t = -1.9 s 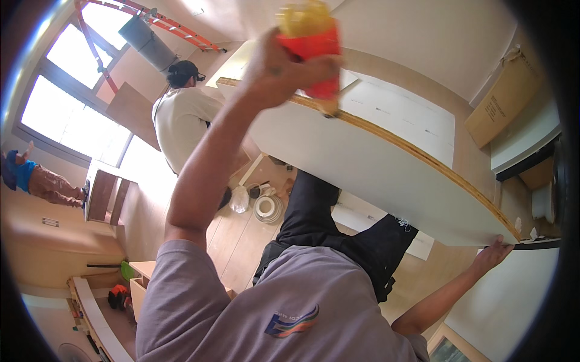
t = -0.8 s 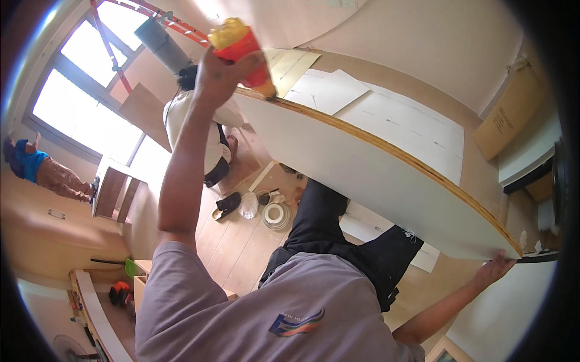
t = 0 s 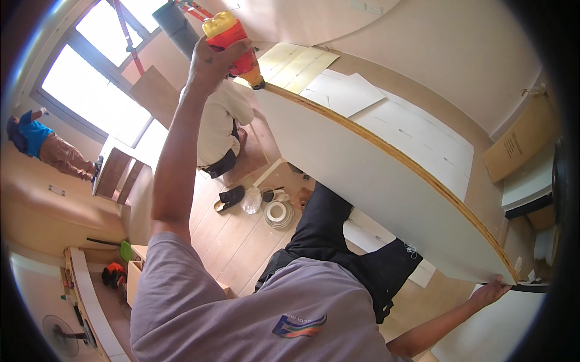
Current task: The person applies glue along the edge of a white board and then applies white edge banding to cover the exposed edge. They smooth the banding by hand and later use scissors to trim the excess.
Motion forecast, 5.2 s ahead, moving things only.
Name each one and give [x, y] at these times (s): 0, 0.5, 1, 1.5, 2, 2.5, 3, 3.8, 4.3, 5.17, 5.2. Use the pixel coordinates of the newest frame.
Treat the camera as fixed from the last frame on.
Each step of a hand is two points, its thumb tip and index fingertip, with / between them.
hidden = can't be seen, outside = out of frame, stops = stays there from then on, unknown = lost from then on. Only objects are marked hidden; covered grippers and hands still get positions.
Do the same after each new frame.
glue bottle with red label: [235, 49] [264, 45] [236, 45] [279, 52] [227, 50] [311, 61] [234, 47] [275, 51] [238, 43] [462, 154] [451, 144]
white board with plywood edge: [381, 188] [382, 184] [384, 183] [386, 186] [383, 187] [385, 189] [384, 188] [384, 188] [386, 186] [396, 206] [395, 205]
left hand: [250, 44]/[245, 40] [279, 45]/[271, 37] [251, 42]/[246, 39] [291, 55]/[281, 44] [241, 47]/[237, 42] [330, 66]/[317, 52] [249, 43]/[243, 41] [286, 50]/[279, 43] [252, 36]/[247, 36] [470, 180]/[461, 143] [463, 172]/[453, 136]

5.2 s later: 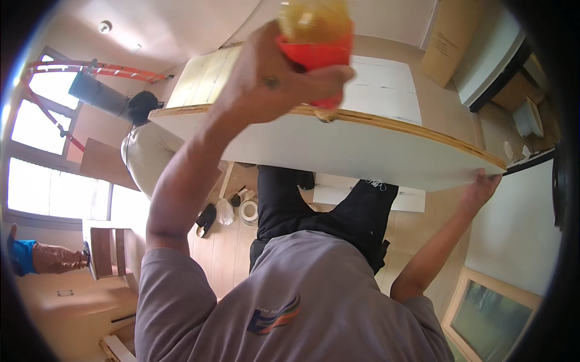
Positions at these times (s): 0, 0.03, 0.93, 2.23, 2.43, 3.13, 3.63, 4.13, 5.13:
glue bottle with red label: [317, 56] [296, 55] [126, 86] [338, 39] [437, 62] [529, 126] [455, 48] [101, 140] [179, 137]
white board with plywood edge: [335, 148] [334, 148] [321, 135] [372, 148] [377, 144] [402, 148] [385, 142] [328, 136] [361, 158]
left hand: [338, 73]/[316, 48] [322, 71]/[301, 48] [132, 76]/[131, 74] [358, 46]/[342, 33] [456, 83]/[441, 63] [537, 144]/[531, 122] [465, 29]/[452, 28] [93, 147]/[106, 125] [201, 127]/[195, 120]
right hand: [480, 167]/[496, 159] [480, 166]/[496, 160] [483, 156]/[493, 147] [476, 155]/[493, 145] [475, 152]/[493, 144] [473, 154]/[494, 144] [470, 152]/[489, 143] [482, 163]/[495, 156] [487, 195]/[490, 188]

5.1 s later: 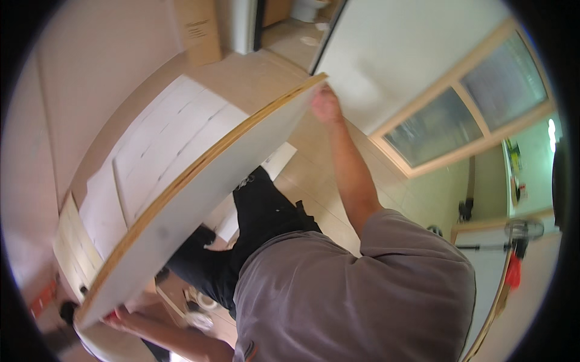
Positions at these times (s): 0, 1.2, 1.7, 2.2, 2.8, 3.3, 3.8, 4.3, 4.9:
glue bottle with red label: [107, 314] [102, 298] [112, 304] [113, 292] [109, 279] [173, 289] [188, 264] [190, 272] [184, 271]
white board with plywood edge: [208, 186] [193, 220] [166, 228] [150, 242] [146, 237] [145, 198] [155, 163] [191, 148] [147, 213]
left hand: [107, 291]/[99, 290] [98, 306]/[100, 296] [102, 302]/[100, 295] [103, 297]/[102, 288] [104, 293]/[103, 283] [164, 288]/[166, 286] [193, 266]/[191, 267] [187, 262]/[186, 263] [177, 250]/[178, 247]
right hand: [323, 91]/[320, 85] [333, 96]/[314, 91] [319, 90]/[334, 61] [207, 182]/[135, 160] [207, 196]/[156, 184] [188, 168]/[159, 148] [170, 133]/[160, 113] [188, 116]/[186, 90] [184, 156]/[173, 135]

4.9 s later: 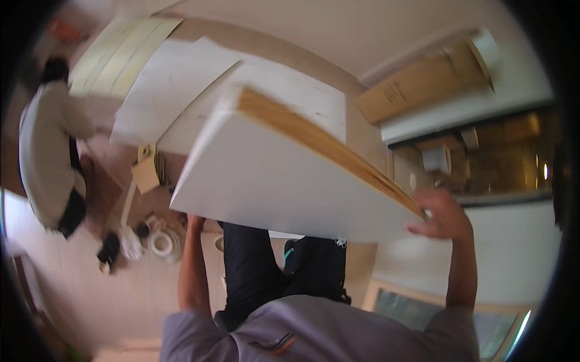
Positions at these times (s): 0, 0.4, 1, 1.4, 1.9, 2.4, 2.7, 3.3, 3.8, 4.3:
white board with plywood edge: [290, 181] [348, 226] [356, 231] [350, 232] [318, 204] [314, 216] [351, 245] [311, 228] [357, 241] [354, 247]
left hand: [209, 199]/[208, 194] [169, 214]/[170, 211] [162, 170]/[176, 149] [162, 169]/[172, 150] [149, 168]/[160, 150] [134, 196]/[144, 169] [134, 206]/[149, 191] [133, 221]/[143, 195] [133, 205]/[144, 185] [125, 215]/[134, 177]
right hand: [410, 229]/[422, 212] [411, 229]/[418, 214] [412, 229]/[421, 212] [401, 224]/[411, 185] [433, 243]/[428, 172] [433, 256]/[390, 212] [418, 261]/[376, 234] [407, 247]/[373, 228] [422, 251]/[387, 230] [420, 262]/[384, 242]

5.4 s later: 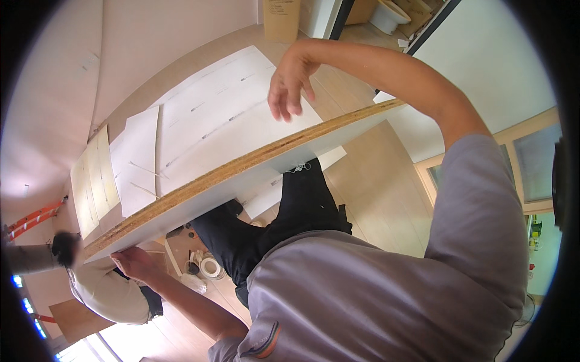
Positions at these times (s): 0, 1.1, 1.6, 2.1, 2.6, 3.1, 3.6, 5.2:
white board with plywood edge: [240, 176] [215, 167] [231, 112] [243, 118] [227, 110] [212, 119] [212, 148] [214, 163]
left hand: [112, 259]/[108, 240] [103, 237]/[100, 224] [159, 158]/[150, 155] [198, 192]/[193, 193] [197, 195]/[192, 196] [194, 193]/[189, 194] [194, 194]/[189, 196] [185, 210]/[190, 210]
right hand: [294, 112]/[282, 112] [269, 137]/[260, 115] [269, 79]/[263, 65] [269, 102]/[266, 95] [246, 97]/[244, 97] [233, 104]/[231, 103] [239, 130]/[236, 131] [244, 148]/[235, 140]

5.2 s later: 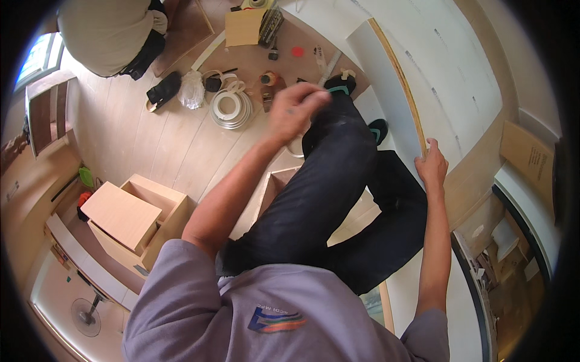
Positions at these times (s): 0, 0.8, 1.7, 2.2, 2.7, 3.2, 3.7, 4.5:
white board with plywood edge: [394, 100] [395, 98] [399, 93] [408, 107] [419, 150] [419, 151] [418, 152] [416, 161]
roll of white edge banding: [228, 106] [226, 107] [238, 111] [232, 126] [223, 132] [208, 141] [218, 125] [338, 166]
left hand: [323, 99]/[323, 99] [248, 111]/[234, 109] [254, 122]/[248, 117] [239, 140]/[236, 145] [234, 167]/[235, 169] [206, 160]/[208, 156] [208, 165]/[211, 139] [333, 238]/[339, 201]
right hand: [422, 159]/[431, 140] [424, 162]/[435, 136] [425, 153]/[439, 130] [416, 149]/[437, 130] [420, 147]/[431, 133] [414, 147]/[424, 136] [419, 148]/[425, 139] [415, 167]/[426, 162]

